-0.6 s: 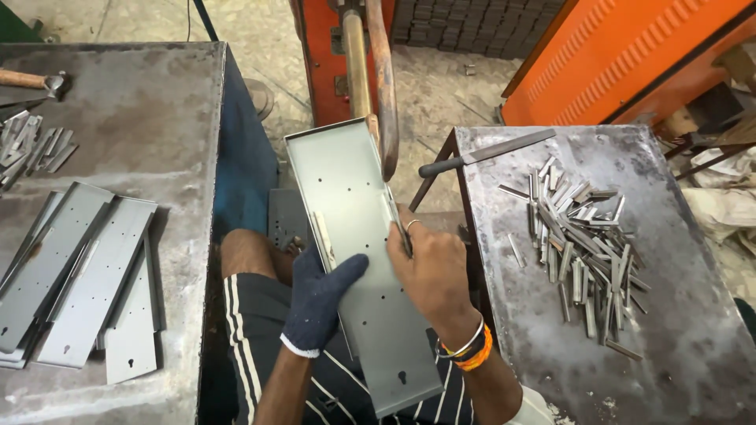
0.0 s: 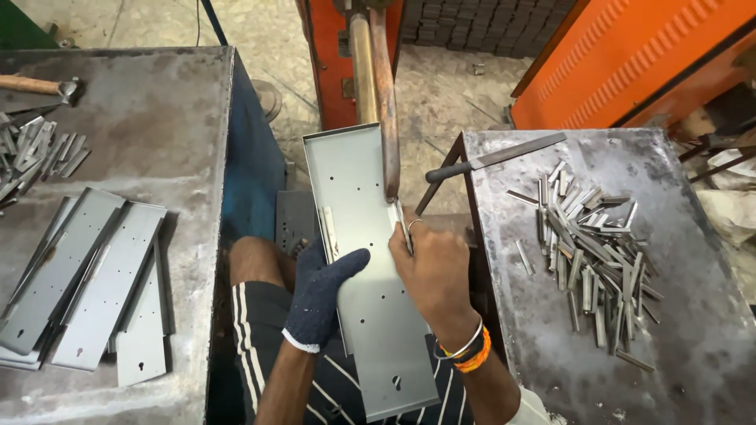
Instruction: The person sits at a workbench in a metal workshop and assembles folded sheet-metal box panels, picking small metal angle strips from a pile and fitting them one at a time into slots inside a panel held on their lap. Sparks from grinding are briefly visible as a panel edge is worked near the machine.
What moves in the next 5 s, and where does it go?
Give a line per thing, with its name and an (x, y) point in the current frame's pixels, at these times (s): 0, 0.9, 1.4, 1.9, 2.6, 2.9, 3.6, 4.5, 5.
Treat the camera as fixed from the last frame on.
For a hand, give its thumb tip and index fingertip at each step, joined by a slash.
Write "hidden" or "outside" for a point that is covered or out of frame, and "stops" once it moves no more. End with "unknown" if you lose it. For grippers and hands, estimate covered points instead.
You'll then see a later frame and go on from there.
folded sheet-metal panel: (369, 269) (354, 210) (362, 209) (335, 239) (203, 383) (140, 395) outside outside hidden
folded sheet-metal panel: (112, 284) (112, 284) (112, 284) (112, 284) (112, 284) (112, 284) (112, 284) (138, 282) (165, 229)
small flat metal spacer bar: (405, 234) (400, 215) (405, 213) (385, 240) (234, 388) outside (247, 338) (268, 316) (323, 277)
small metal angle strip: (395, 218) (393, 199) (386, 201) (378, 202) (205, 313) (149, 349) hidden hidden hidden
left hand: (362, 256)/(365, 237) (351, 184)/(351, 162) (358, 179)/(359, 158) (334, 209)/(336, 186) (193, 363)/(174, 350) (119, 388)/(98, 384) (83, 399)/(34, 406) (169, 289)/(98, 268) (170, 224)/(147, 207)
right hand: (394, 228)/(408, 240) (394, 225)/(402, 187) (398, 220)/(407, 194) (379, 252)/(383, 216) (228, 337)/(245, 339) outside (250, 340)/(255, 340) (269, 315)/(275, 320) (326, 276)/(327, 281)

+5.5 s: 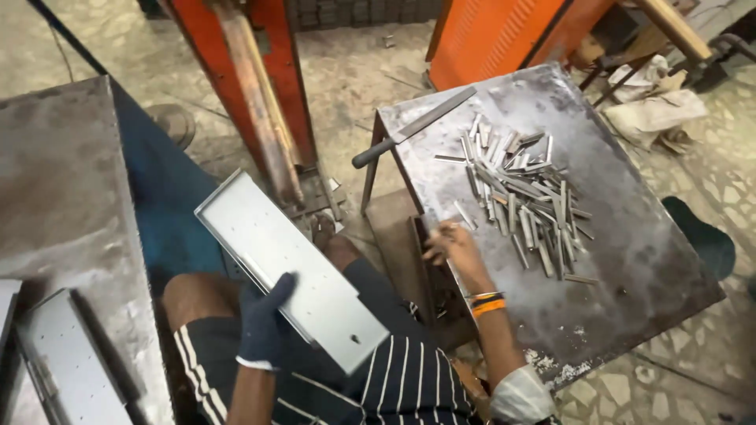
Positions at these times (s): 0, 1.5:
folded sheet-metal panel: (292, 270) (304, 293)
small flat metal spacer bar: (431, 230) (340, 266)
left hand: (285, 278)/(281, 262) (296, 290)/(298, 277)
right hand: (434, 233)/(431, 232) (333, 268)/(343, 247)

